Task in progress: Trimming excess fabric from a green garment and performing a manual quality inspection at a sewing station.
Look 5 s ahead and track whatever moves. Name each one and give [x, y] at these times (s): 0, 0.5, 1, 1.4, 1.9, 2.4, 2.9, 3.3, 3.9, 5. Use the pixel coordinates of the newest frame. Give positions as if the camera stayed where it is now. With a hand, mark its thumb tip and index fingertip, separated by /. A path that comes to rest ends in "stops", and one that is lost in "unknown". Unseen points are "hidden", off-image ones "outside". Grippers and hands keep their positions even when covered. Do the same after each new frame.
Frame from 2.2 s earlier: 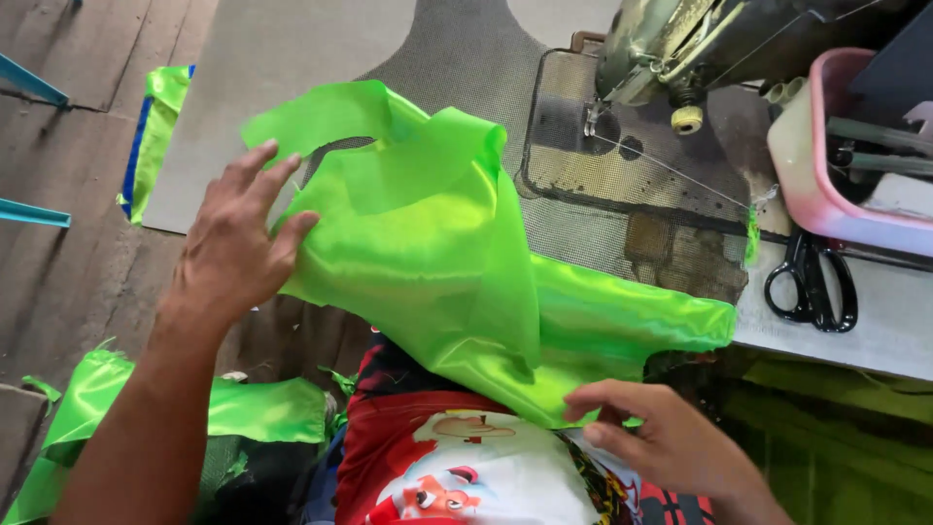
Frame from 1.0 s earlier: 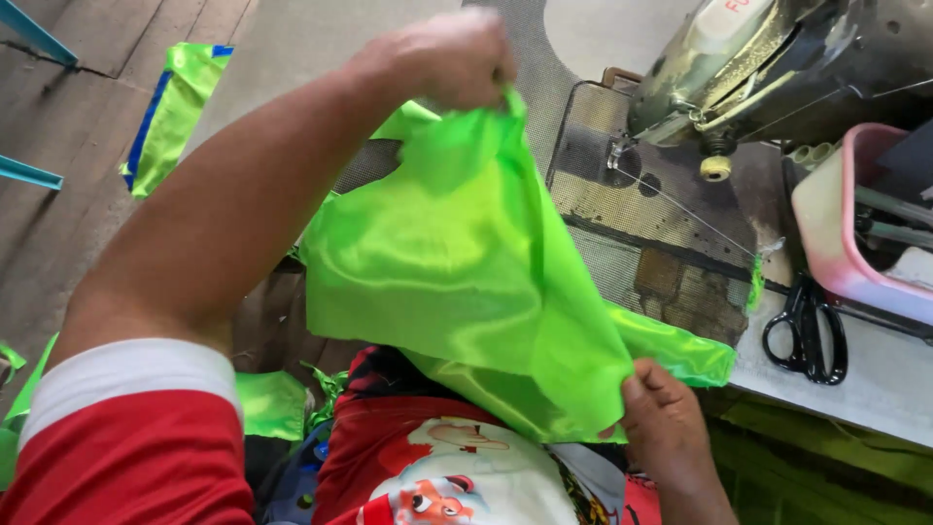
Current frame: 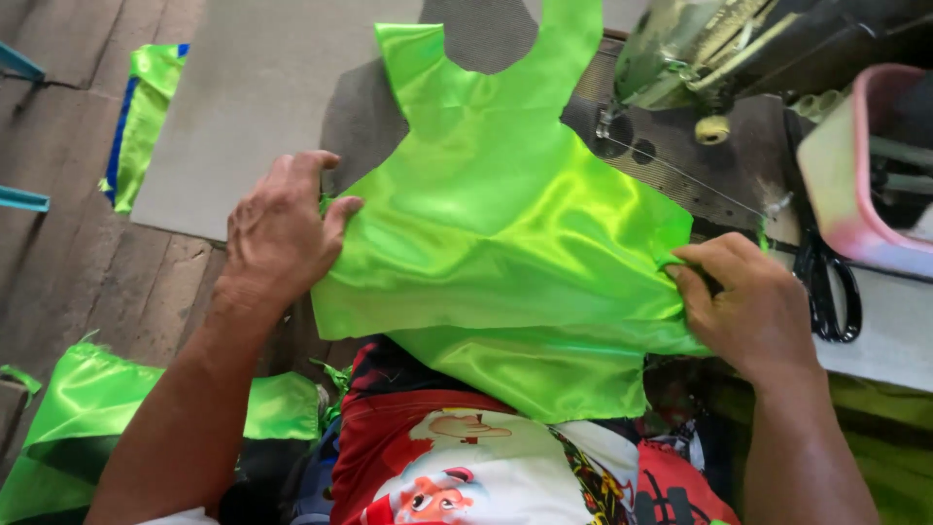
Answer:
green satin vest panel with shoulder straps: [493, 211] [490, 202] [429, 231] [426, 257] [456, 300] [451, 300] [444, 321] [432, 320] [444, 295] [433, 258]
black mesh vest with green satin bottom band: [525, 362] [524, 350] [482, 365] [529, 400] [536, 453] [537, 452] [552, 467] [535, 453] [535, 453] [512, 416]
left hand: [355, 207]/[330, 167] [334, 191]/[320, 122] [259, 231]/[252, 188] [266, 255]/[264, 207] [299, 282]/[305, 238] [313, 218]/[306, 177] [322, 175]/[307, 180] [358, 139]/[354, 109] [360, 89]/[348, 16] [229, 248]/[189, 217]
right hand: [674, 269]/[676, 257] [691, 270]/[699, 247] [641, 376]/[674, 350] [626, 414]/[610, 392] [659, 466]/[637, 430] [656, 393]/[649, 364] [679, 400]/[671, 375] [705, 360]/[699, 348] [537, 168]/[526, 162] [546, 175]/[538, 159]

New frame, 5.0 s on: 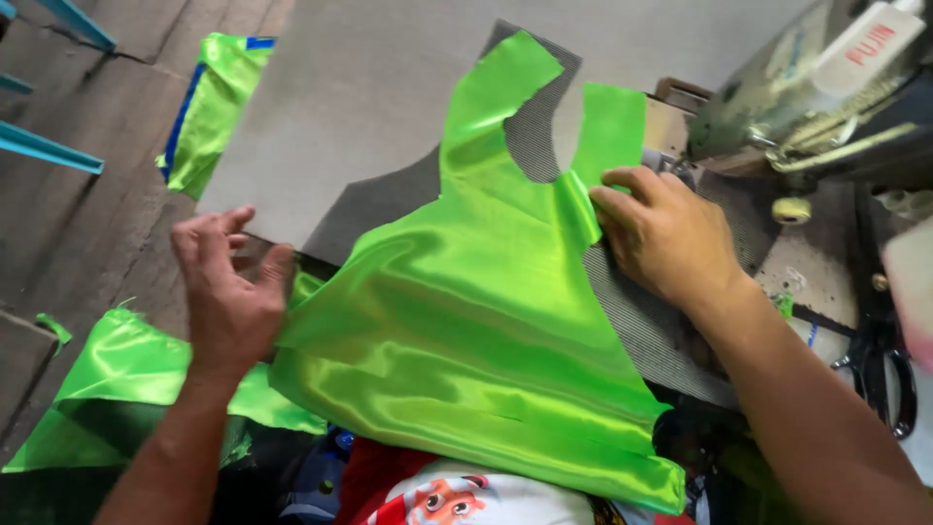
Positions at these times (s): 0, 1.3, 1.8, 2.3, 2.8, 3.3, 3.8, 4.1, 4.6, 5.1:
green satin vest panel with shoulder straps: [481, 284] [461, 309] [373, 292] [368, 225] [386, 41] [414, 48] [414, 48] [414, 48] [391, 97] [420, 76]
black mesh vest with green satin bottom band: [539, 455] [497, 416] [457, 405] [447, 367] [417, 250] [410, 225] [447, 243] [481, 273] [446, 273] [426, 286]
left hand: [282, 245]/[249, 211] [235, 314]/[237, 298] [202, 306]/[215, 297] [175, 200]/[181, 181] [364, 144]/[355, 79] [246, 91]/[211, 45] [246, 88]/[245, 73] [261, 168]/[234, 104] [280, 151]/[239, 99] [212, 40]/[223, 37]
right hand: [601, 214]/[595, 197] [610, 282]/[623, 227] [522, 166]/[542, 96] [466, 178]/[504, 97] [486, 244]/[511, 150] [577, 285]/[613, 202] [674, 225]/[686, 220] [695, 268]/[716, 211] [648, 288]/[657, 245] [606, 174]/[610, 179]

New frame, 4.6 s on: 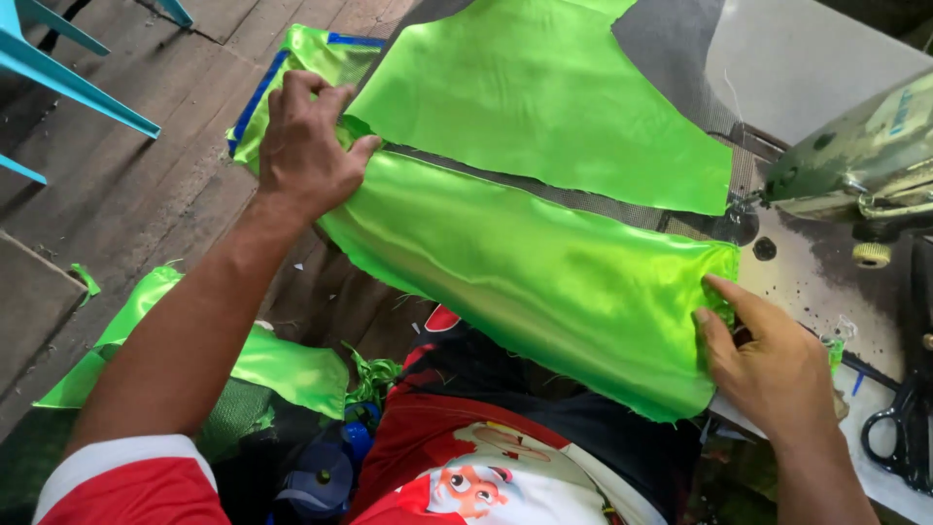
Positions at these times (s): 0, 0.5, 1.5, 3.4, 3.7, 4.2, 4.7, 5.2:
green satin vest panel with shoulder straps: [532, 102] [547, 89] [542, 128] [480, 152] [480, 152] [475, 136] [453, 132] [460, 155]
black mesh vest with green satin bottom band: [532, 270] [518, 278] [518, 278] [518, 278] [518, 278] [518, 278] [550, 296] [560, 299]
left hand: [372, 140]/[347, 88] [343, 33]/[354, 32] [325, 101]/[315, 79] unknown
right hand: [706, 315]/[717, 276] [676, 203]/[677, 209] [657, 270]/[675, 225] [673, 452]/[672, 422] [652, 432]/[663, 400] [620, 410]/[631, 388] [617, 423]/[614, 420] [615, 431]/[615, 433]

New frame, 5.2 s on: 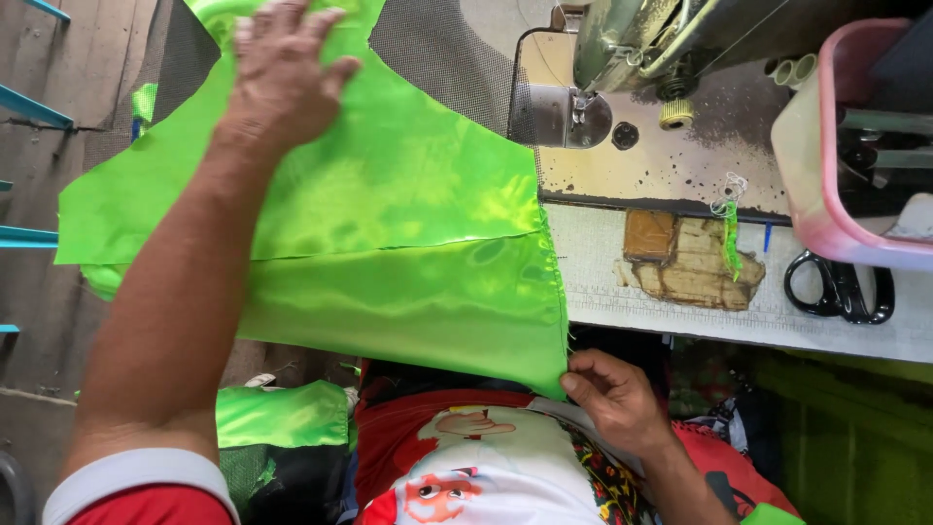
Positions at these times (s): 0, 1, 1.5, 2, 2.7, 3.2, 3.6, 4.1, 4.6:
green satin vest panel with shoulder straps: [328, 160] [353, 177] [362, 164] [330, 160] [337, 165] [369, 169] [366, 167] [361, 155] [361, 172]
black mesh vest with green satin bottom band: [379, 306] [384, 325] [398, 313] [417, 344] [433, 367] [322, 340] [318, 343] [319, 344] [344, 339]
left hand: [358, 69]/[342, 15] [350, 36]/[337, 27] [388, 55]/[366, 4] [513, 243]/[499, 239] [529, 254]/[507, 255] [125, 203]/[113, 194] [117, 200]/[101, 196] [116, 236]/[91, 210] [135, 238]/[98, 198]
right hand: [565, 378]/[567, 379] [571, 386]/[562, 362] [571, 389]/[561, 368] [568, 389]/[557, 364] [567, 307]/[566, 267] [536, 301]/[533, 266] [540, 298]/[537, 266] [542, 297]/[537, 265] [540, 295]/[545, 263]

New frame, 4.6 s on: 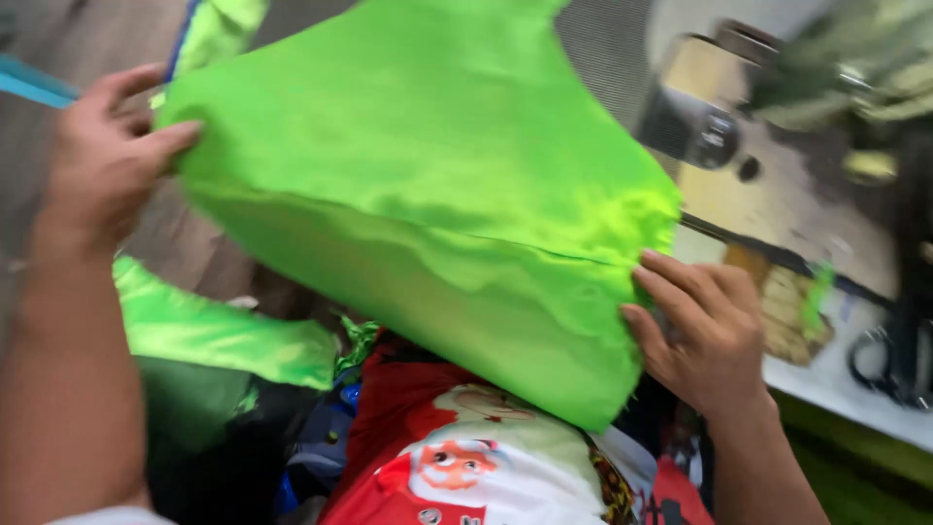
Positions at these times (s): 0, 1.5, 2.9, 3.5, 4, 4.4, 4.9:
green satin vest panel with shoulder straps: [437, 124] [457, 102] [481, 91] [484, 99] [491, 94] [470, 87] [497, 124]
black mesh vest with green satin bottom band: [437, 299] [431, 257] [442, 258] [450, 235] stops
left hand: [197, 125]/[167, 68] [227, 46]/outside [222, 47]/outside [632, 271]/[654, 241] [644, 264]/[635, 258] [634, 257]/[629, 255] outside
right hand: [620, 304]/[636, 274] [609, 376]/[608, 359] [596, 329]/[617, 272] [724, 294]/[721, 279] [709, 294]/[714, 271] [681, 304]/[683, 253] [654, 298]/[656, 260]

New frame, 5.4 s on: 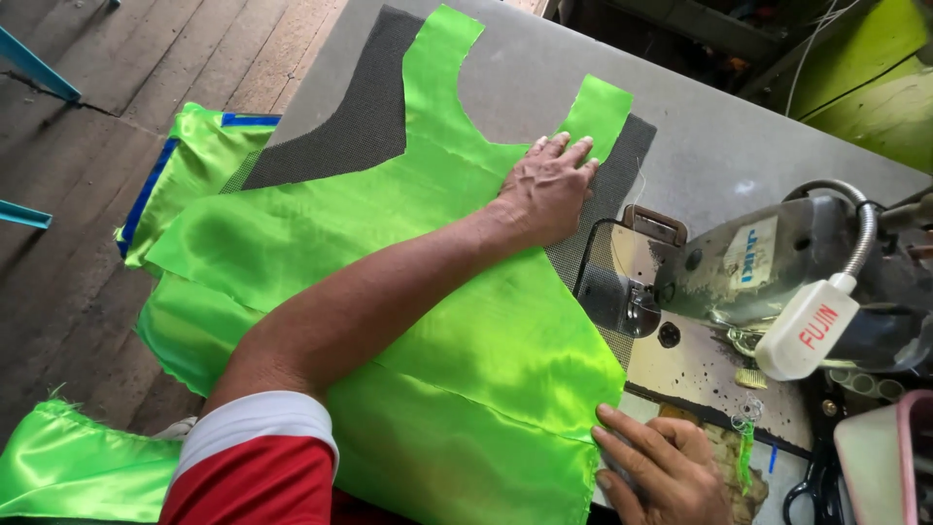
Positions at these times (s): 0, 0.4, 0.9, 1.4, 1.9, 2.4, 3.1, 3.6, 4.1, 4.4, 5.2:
green satin vest panel with shoulder straps: [423, 219] [417, 223] [433, 278] [422, 276] [425, 269] [426, 286] [429, 318] [431, 306] [438, 311] [441, 313] [430, 269]
left hand: [578, 194]/[596, 161] [560, 212]/[604, 170] [285, 227]/[284, 179] [221, 230]/[216, 223] [215, 225]/[203, 211] [195, 254]/[182, 249] [480, 246]/[492, 207] [572, 229]/[571, 180] [577, 225]/[578, 176] [577, 227]/[579, 178] [418, 129]/[409, 77]
right hand: [598, 466]/[599, 432] [598, 470]/[597, 436] [594, 474]/[592, 445] [590, 441]/[589, 427] [599, 443]/[593, 433] [597, 462]/[590, 452] [598, 479]/[591, 440] [594, 476]/[589, 440] [590, 473]/[590, 438] stops

